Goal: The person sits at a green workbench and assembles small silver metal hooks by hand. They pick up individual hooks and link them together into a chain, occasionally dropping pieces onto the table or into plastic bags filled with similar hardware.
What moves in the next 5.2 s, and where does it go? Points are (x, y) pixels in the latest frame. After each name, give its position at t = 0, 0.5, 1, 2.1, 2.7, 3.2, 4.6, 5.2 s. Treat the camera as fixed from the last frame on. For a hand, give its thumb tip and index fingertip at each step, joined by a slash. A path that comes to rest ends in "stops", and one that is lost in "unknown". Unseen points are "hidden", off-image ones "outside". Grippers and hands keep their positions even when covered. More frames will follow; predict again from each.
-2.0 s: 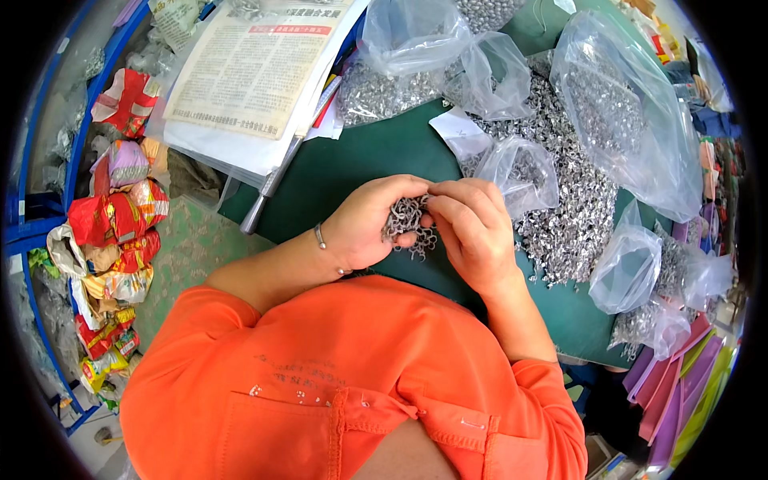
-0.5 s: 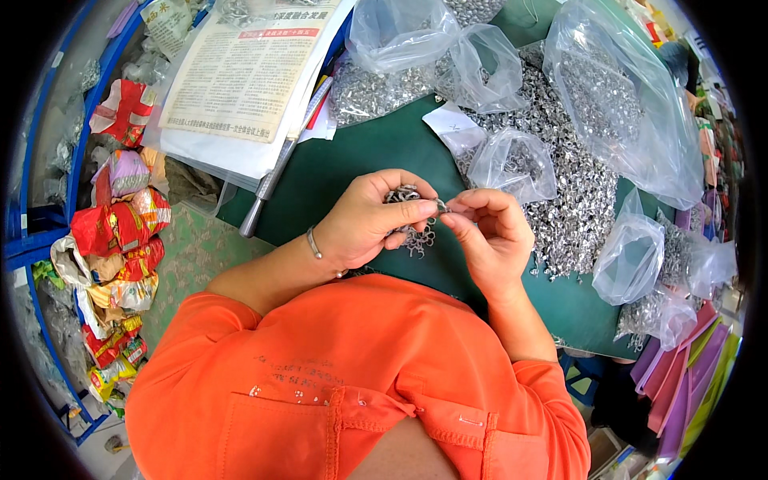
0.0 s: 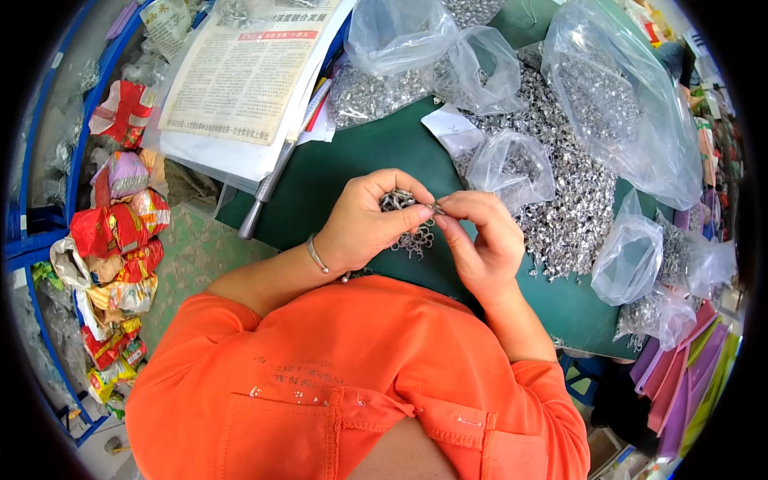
small silver hook: hidden hidden (428, 197) (435, 203) (428, 199) (464, 191) (445, 208) (440, 212)
left hand: (428, 210)/(429, 199) (386, 153)/(432, 178) (413, 181)/(434, 195) (413, 186)/(429, 192) (421, 196)/(430, 199) (414, 195)/(422, 190) (418, 199)/(426, 192) (426, 207)/(432, 208)
right hand: (442, 217)/(450, 207) (476, 116)/(474, 103) (437, 207)/(436, 194) (446, 212)/(445, 201) (446, 211)/(441, 201) (456, 199)/(465, 188) (446, 213)/(462, 194) (443, 216)/(461, 195)

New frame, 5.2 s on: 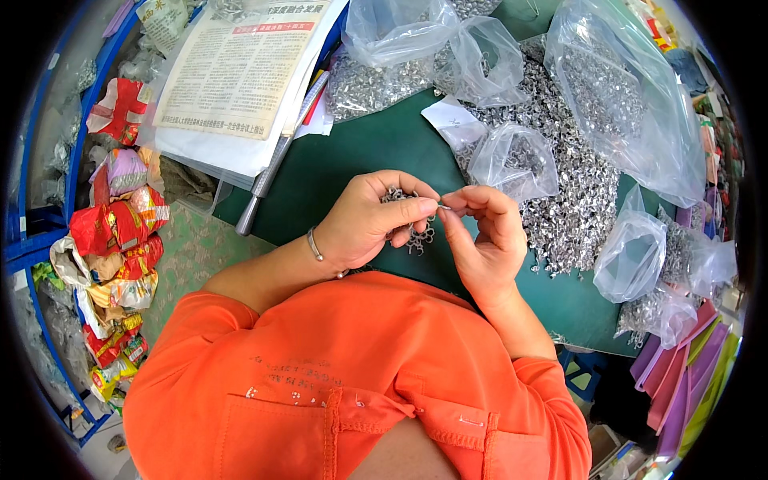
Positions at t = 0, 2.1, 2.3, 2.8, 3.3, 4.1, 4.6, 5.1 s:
small silver hook: (442, 206) (450, 192) hidden hidden hidden hidden hidden hidden
left hand: (427, 202)/(433, 203) (419, 184)/(426, 182) (416, 184)/(422, 183) (429, 212)/(441, 200) (429, 209)/(439, 199) (422, 196)/(423, 183) (413, 175)/(422, 168) (421, 188)/(428, 184)
right hand: (444, 210)/(463, 189) (456, 203)/(480, 172) (492, 188)/(500, 177) (457, 218)/(438, 199) (457, 213)/(458, 202) (520, 86)/(520, 76) (453, 196)/(451, 186) (454, 199)/(457, 189)

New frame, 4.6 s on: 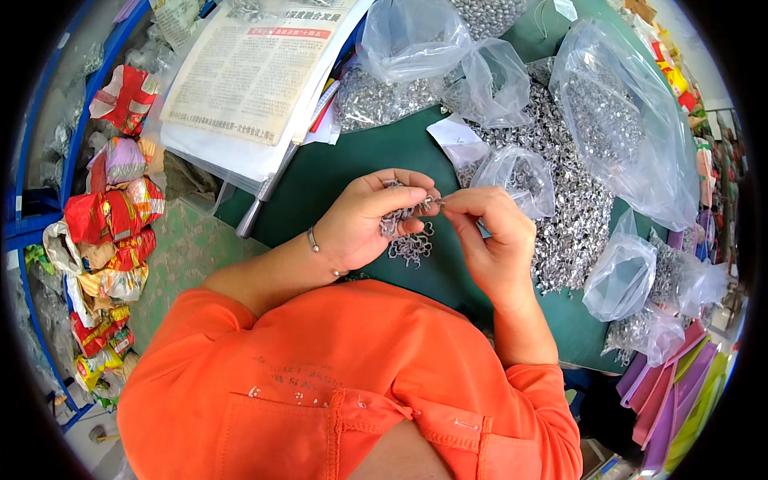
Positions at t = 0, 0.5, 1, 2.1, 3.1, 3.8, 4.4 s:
small silver hook: (437, 200) (443, 211) (448, 217) (450, 219) (456, 223) hidden hidden
left hand: (417, 190)/(426, 184) (424, 204)/(430, 200) (427, 211)/(431, 203) (426, 210)/(420, 204) (411, 199)/(423, 193) (430, 213)/(429, 202) (427, 214)/(432, 199)
right hand: (454, 213)/(453, 204) (455, 216)/(459, 206) (454, 226)/(460, 218) (459, 229)/(469, 226) (461, 229)/(487, 224) (468, 224)/(473, 216) (455, 224)/(458, 218)

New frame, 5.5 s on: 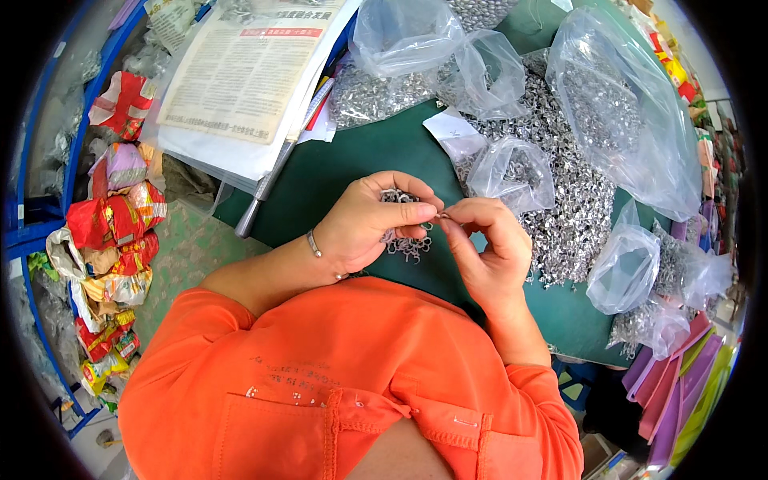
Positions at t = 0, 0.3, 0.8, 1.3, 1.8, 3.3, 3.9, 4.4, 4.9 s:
bunch of silver hooks: (397, 209) (399, 209) (407, 208) (416, 216) (410, 212) (401, 210) (406, 210) stops
left hand: (423, 206)/(427, 194) (411, 193)/(426, 184) (406, 168)/(438, 180) (419, 179)/(445, 185) (418, 205)/(434, 192) (416, 203)/(425, 191) (425, 215)/(431, 198) (425, 219)/(438, 202) (428, 217)/(439, 205)
right hand: (446, 221)/(456, 214) (456, 227)/(463, 214) (519, 193)/(524, 179) (444, 222)/(453, 210) (454, 219)/(462, 213) (449, 231)/(481, 199) (465, 215)/(472, 200) (448, 225)/(453, 215) (457, 221)/(460, 205)

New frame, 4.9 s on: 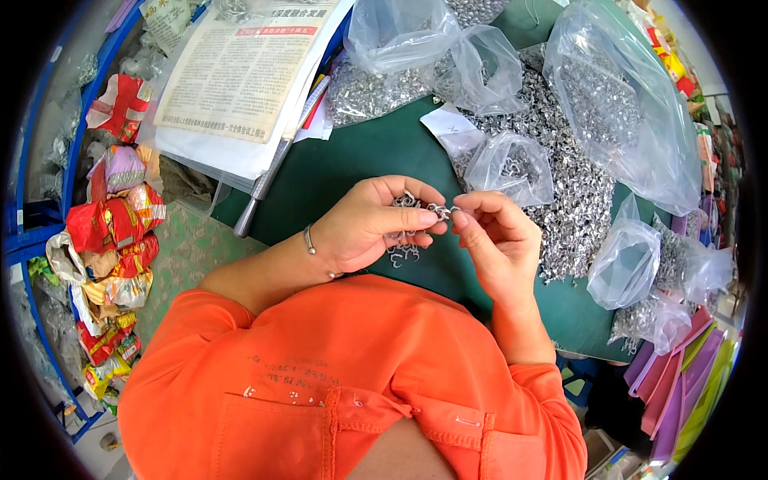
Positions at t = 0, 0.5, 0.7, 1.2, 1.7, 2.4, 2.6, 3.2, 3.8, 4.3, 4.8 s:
bunch of silver hooks: (406, 212) (405, 215) (405, 215) (399, 211) (402, 207) (401, 210) (399, 206) (400, 214) (393, 207) stops
small silver hook: hidden hidden hidden hidden (432, 187) (437, 196) (439, 184) (443, 205) hidden hidden hidden
left hand: (428, 214)/(438, 202) (428, 218)/(437, 204) (428, 218)/(435, 205) (419, 197)/(427, 192) (414, 182)/(429, 185) (420, 188)/(433, 189) (419, 190)/(428, 188) (423, 201)/(431, 201) (410, 190)/(423, 181) (403, 176)/(410, 177) (410, 188)/(414, 183)
right hand: (457, 217)/(460, 201) (456, 221)/(459, 211) (459, 222)/(468, 212) (535, 84)/(540, 77) (446, 194)/(447, 184) (457, 192)/(451, 184) (457, 195)/(452, 185) (442, 209)/(457, 197) (524, 126)/(538, 119) (517, 193)/(517, 184) (432, 220)/(435, 210)

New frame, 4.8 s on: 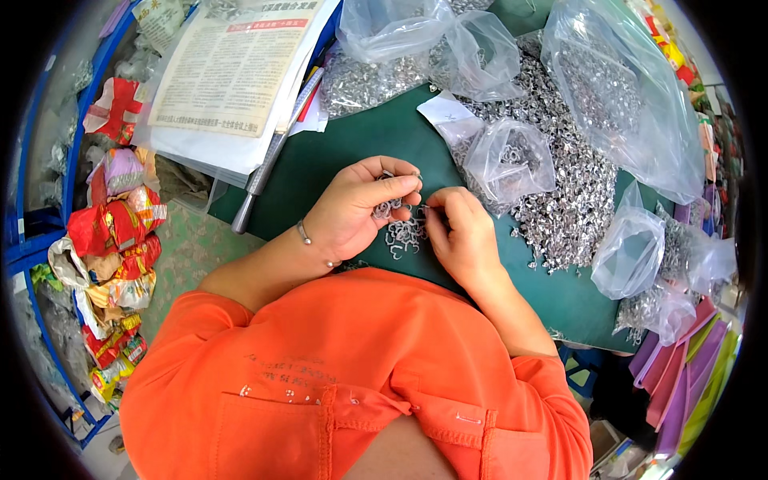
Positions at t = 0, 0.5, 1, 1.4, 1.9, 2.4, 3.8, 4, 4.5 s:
bunch of silver hooks: (386, 199) (398, 205) (400, 209) (396, 207) (399, 196) (396, 201) (396, 194) (394, 203) (410, 190)
small silver hook: (425, 208) (437, 207) (448, 208) hidden hidden hidden hidden hidden hidden
left hand: (407, 178)/(411, 174) (421, 200)/(424, 195) (414, 184)/(428, 181) (407, 171)/(423, 176) (397, 171)/(427, 163) (414, 181)/(429, 176) (421, 188)/(420, 181) (411, 183)/(418, 169) (411, 200)/(427, 163)
right hand: (432, 210)/(435, 200) (437, 212)/(457, 188) (447, 217)/(463, 204) (523, 71)/(524, 59) (437, 188)/(431, 176) (449, 191)/(448, 183) (448, 205)/(458, 185) (446, 210)/(462, 189) (502, 186)/(513, 178)

